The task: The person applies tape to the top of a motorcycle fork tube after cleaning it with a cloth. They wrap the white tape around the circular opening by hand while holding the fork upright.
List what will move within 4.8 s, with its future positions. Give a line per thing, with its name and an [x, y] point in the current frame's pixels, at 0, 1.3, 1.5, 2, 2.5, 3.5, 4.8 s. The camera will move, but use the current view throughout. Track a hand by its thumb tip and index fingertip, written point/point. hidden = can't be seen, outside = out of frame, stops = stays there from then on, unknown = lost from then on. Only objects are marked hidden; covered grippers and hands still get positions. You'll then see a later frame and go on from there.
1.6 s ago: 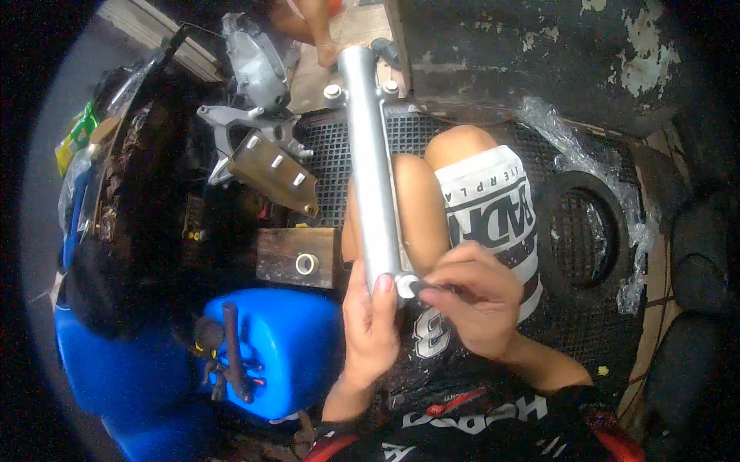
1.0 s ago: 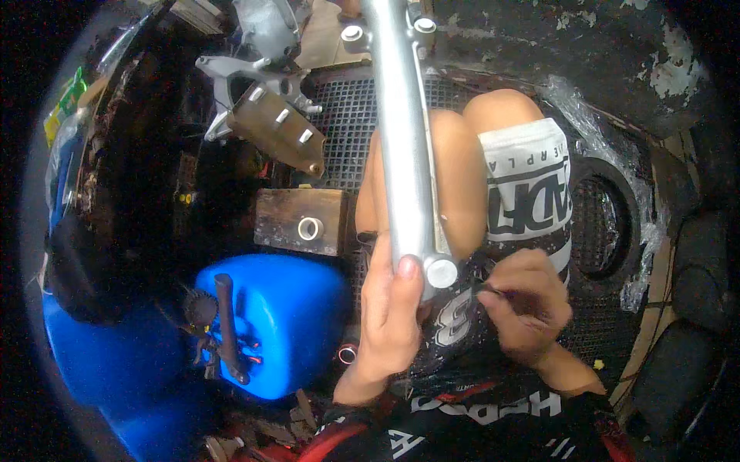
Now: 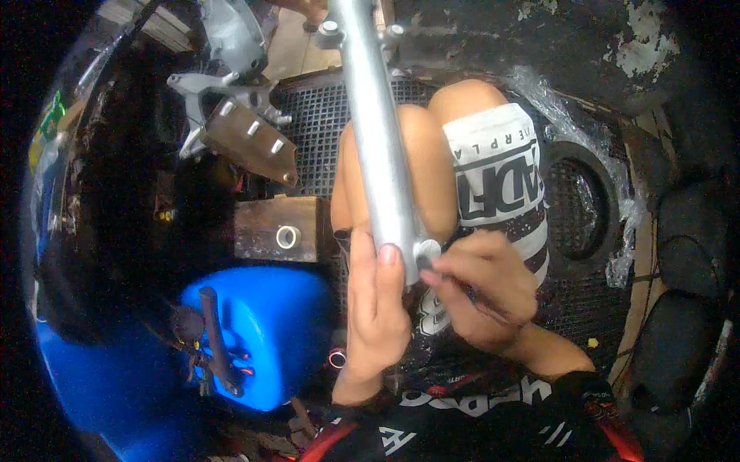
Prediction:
silver motorcycle fork tube: [379, 144] [337, 61] [345, 106] [400, 16] [411, 4] [400, 46] [392, 43]
round piece of white tape: hidden outside [338, 80] outside outside [407, 37] [394, 32]
left hand: [383, 246]/[394, 221] [345, 197]/[309, 160] [328, 124]/[322, 110] [395, 100]/[370, 64] outside [415, 69]/[401, 24] [407, 56]/[394, 17]
right hand: [433, 280]/[437, 266] [323, 115]/[323, 80] [324, 105]/[325, 51] [388, 37]/[390, 8] [398, 26]/[414, 3] outside [449, 61]/[458, 60]

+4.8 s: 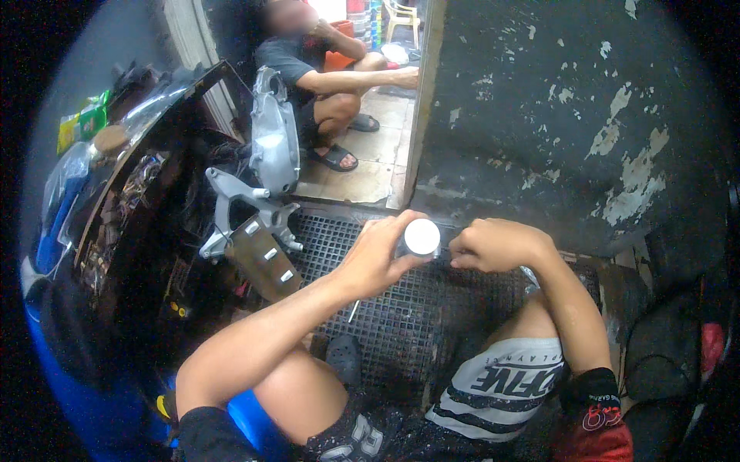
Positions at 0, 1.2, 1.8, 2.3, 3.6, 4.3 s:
silver motorcycle fork tube: [417, 246] [403, 239] [399, 239] [400, 237] [356, 257] [337, 250]
round piece of white tape: [422, 236] [409, 216] [408, 217] [406, 211] [322, 175] [244, 208]
left hand: [426, 261]/[426, 221] [424, 245]/[412, 213] [424, 244]/[412, 210] [423, 242]/[411, 210] [268, 172]/[366, 173] [307, 148]/[377, 161]
right hand: [458, 265]/[465, 261] [456, 239]/[447, 232] [446, 239]/[413, 202] [450, 239]/[418, 217] [397, 313]/[395, 263] [380, 299]/[404, 269]

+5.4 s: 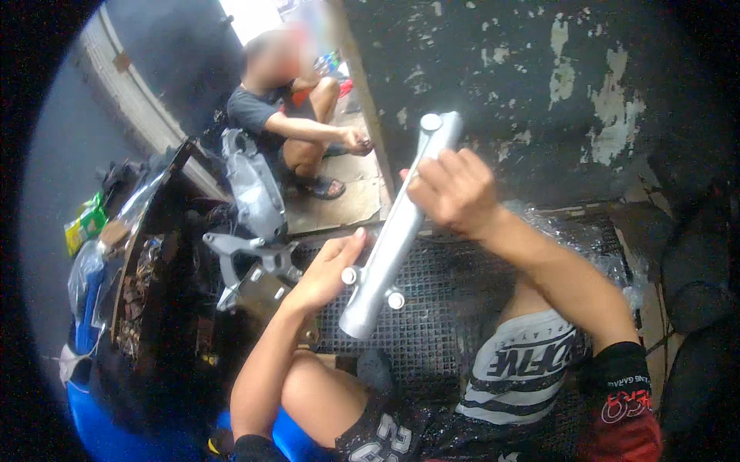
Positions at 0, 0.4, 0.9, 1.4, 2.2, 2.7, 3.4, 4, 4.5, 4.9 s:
silver motorcycle fork tube: [399, 229] [400, 235] [489, 149] [462, 163] [390, 243] [390, 243] [379, 239] stops
round piece of white tape: [353, 333] [366, 343] [604, 106] [542, 78] [385, 230] [391, 229] [379, 222] stops
left hand: [364, 228]/[384, 250] [364, 225]/[384, 246] [368, 221]/[373, 238] [395, 232]/[386, 205] [413, 251]/[392, 229] [408, 251]/[393, 230] [399, 245]/[382, 225] [394, 249]/[373, 212] [394, 251]/[374, 210] [388, 253]/[368, 214]
right hand: [413, 187]/[422, 187] [404, 204]/[413, 201] [439, 141]/[439, 155] [417, 178]/[423, 186] [418, 255]/[400, 224] [420, 248]/[381, 225] [418, 259]/[387, 221] [413, 259]/[392, 224] [401, 238]/[393, 197] [403, 267]/[383, 226]

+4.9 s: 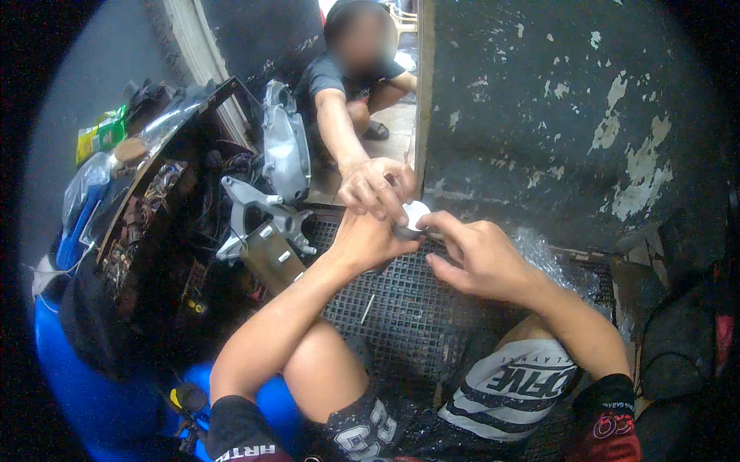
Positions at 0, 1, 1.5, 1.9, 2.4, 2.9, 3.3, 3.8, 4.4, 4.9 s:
round piece of white tape: [416, 216] [422, 220] [416, 218] [412, 204] [412, 212] [405, 203] [411, 212] [405, 206] [410, 213] [413, 213]
left hand: [414, 244]/[404, 200] [419, 241]/[411, 198] [420, 240]/[408, 202] [425, 235]/[412, 214] [426, 242]/[417, 222] [420, 233]/[407, 215] [421, 244]/[408, 222] stops
right hand: [435, 260]/[426, 215] [425, 248]/[423, 217] [426, 244]/[415, 207] [424, 237]/[410, 205] [431, 240]/[406, 199] [439, 224]/[421, 198] [431, 247]/[399, 214] [440, 233]/[413, 205] [428, 240]/[411, 206] [438, 220]/[438, 176]

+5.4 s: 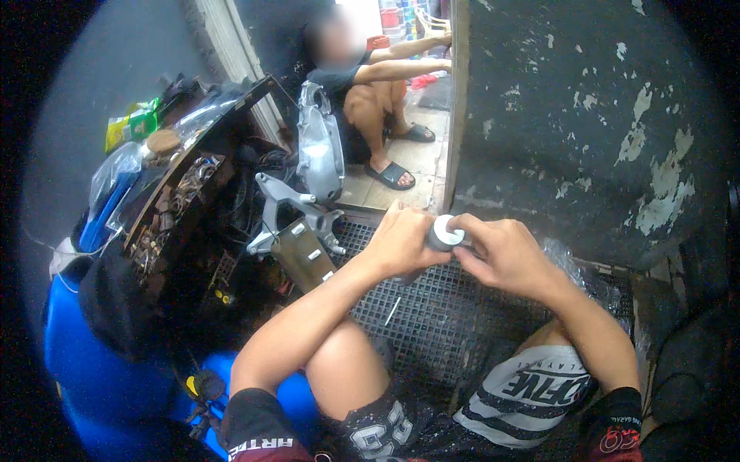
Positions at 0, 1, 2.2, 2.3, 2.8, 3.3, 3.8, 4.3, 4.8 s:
silver motorcycle fork tube: [439, 243] [442, 244] [435, 262] [435, 263] [444, 273] [448, 287] [450, 272] [470, 263] [481, 250]
round piece of white tape: [449, 230] [450, 229] [468, 226] [460, 235] [463, 246] [475, 191] [483, 198] [489, 197] hidden
left hand: [449, 254]/[438, 233] [451, 259]/[444, 236] [431, 280]/[429, 259] [433, 280]/[431, 258] [438, 294]/[442, 267] [439, 304]/[446, 282] [438, 296]/[444, 271] [465, 288]/[462, 263] [476, 275]/[464, 252]
right hand: [461, 256]/[454, 226] [454, 243]/[450, 239] [475, 249]/[476, 231] [471, 260]/[471, 239] [469, 260]/[466, 254] [476, 203]/[472, 202] [477, 201]/[491, 217] [493, 209]/[500, 211] [510, 229]/[505, 221]

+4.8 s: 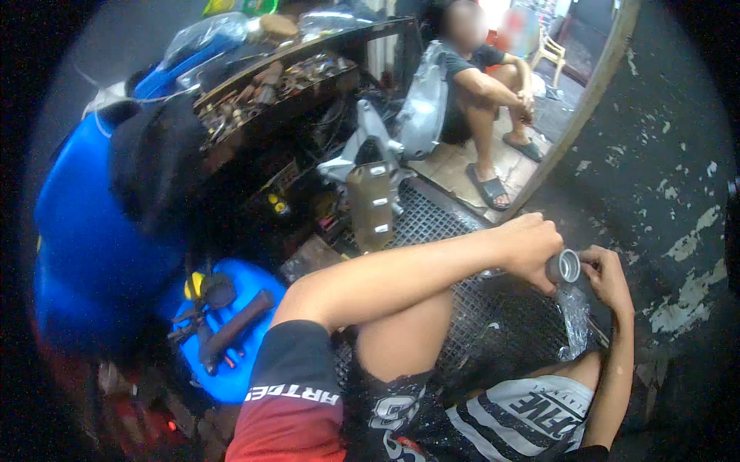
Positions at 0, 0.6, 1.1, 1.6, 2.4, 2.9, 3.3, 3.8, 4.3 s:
silver motorcycle fork tube: [563, 269] [533, 361] [531, 351] [536, 341] stops
roll of white masking tape: hidden [348, 298] [348, 298] [344, 296] [506, 349] [504, 394] [460, 408] [453, 413] [486, 405]
left hand: [546, 290]/[543, 264] [508, 349]/[537, 339] [524, 341]/[537, 330] [362, 295]/[337, 276] [494, 375]/[504, 321] [502, 411]/[517, 367] [446, 413]/[460, 390] [436, 374]/[437, 370] [471, 401]/[486, 387]
right hand: [580, 264]/[577, 255] [566, 255]/[573, 253] [612, 312]/[606, 296] [630, 377]/[606, 386] [503, 401]/[530, 364] [504, 421]/[511, 404] [477, 431]/[474, 417] [475, 438]/[470, 424] [484, 431]/[489, 418]

